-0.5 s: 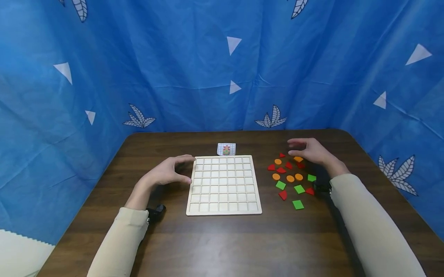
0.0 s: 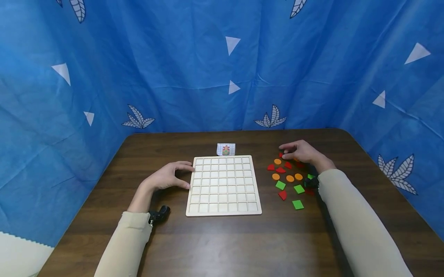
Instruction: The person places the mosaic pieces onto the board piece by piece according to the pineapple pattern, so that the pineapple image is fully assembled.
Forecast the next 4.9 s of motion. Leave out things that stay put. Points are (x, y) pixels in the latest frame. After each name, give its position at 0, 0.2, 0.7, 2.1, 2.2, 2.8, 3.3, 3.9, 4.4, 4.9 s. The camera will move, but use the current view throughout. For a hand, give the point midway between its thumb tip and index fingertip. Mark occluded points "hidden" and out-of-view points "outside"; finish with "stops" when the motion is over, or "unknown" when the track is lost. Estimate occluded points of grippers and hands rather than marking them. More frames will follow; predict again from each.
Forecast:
red triangle mosaic piece: (281, 155) (280, 155) (281, 156) (236, 154) (230, 154) (223, 165) stops
right hand: (282, 152) (281, 154) (280, 155) (234, 154) (229, 156) (221, 168) (221, 169) (223, 167) (241, 170) (268, 166)

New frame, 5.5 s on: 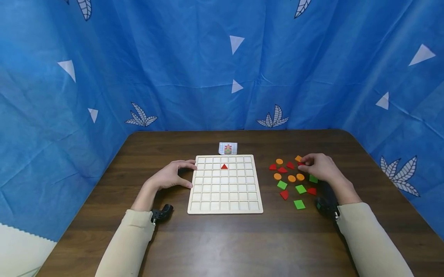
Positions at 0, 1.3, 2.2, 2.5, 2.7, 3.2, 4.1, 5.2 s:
red quarter-circle mosaic piece: (302, 165) (304, 166) (300, 161) (285, 157) (274, 157) (240, 158) (217, 171) (216, 172)
right hand: (301, 166) (305, 168) (302, 164) (288, 160) (275, 160) (241, 160) (216, 174) (217, 178)

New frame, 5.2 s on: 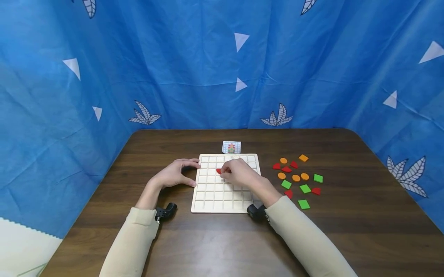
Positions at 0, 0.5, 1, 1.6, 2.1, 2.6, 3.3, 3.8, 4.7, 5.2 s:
orange square mosaic piece: (304, 158) (304, 158) (304, 158) (304, 158) (304, 158) (303, 158) (301, 157) (276, 157) (229, 169) (228, 171)
right hand: (221, 177) (253, 175) (289, 163) (307, 156) (307, 160) (308, 161) (304, 160) (280, 160) (232, 171) (231, 173)

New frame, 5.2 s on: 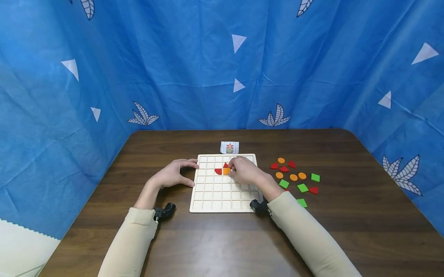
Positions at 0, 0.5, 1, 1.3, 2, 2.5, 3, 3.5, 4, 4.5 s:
right hand: (229, 172) (229, 172) (229, 173) (232, 172) (258, 183) (289, 184) (312, 188) (313, 193) (314, 193) (318, 196)

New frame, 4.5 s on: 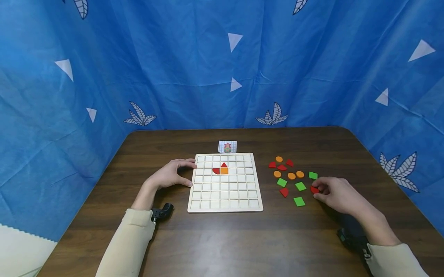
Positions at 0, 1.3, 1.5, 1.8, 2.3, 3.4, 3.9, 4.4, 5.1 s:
red quarter-circle mosaic piece: (314, 189) (263, 169) (252, 168) (239, 167) (232, 170) stops
right hand: (316, 195) (263, 174) (252, 173) (238, 172) (231, 173) (235, 171) (233, 171) (241, 176) (277, 178)

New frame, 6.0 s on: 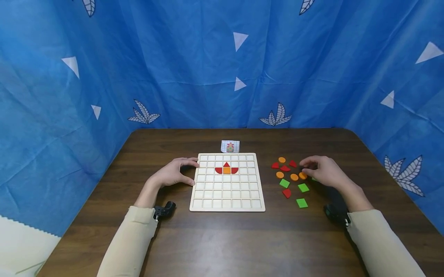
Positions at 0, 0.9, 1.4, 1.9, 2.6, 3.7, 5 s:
red quarter-circle mosaic piece: (293, 163) (295, 164) (285, 162) (250, 167) (222, 175) (219, 179) (218, 178)
right hand: (302, 169) (294, 166) (284, 164) (248, 170) (218, 179) (219, 182) (234, 178)

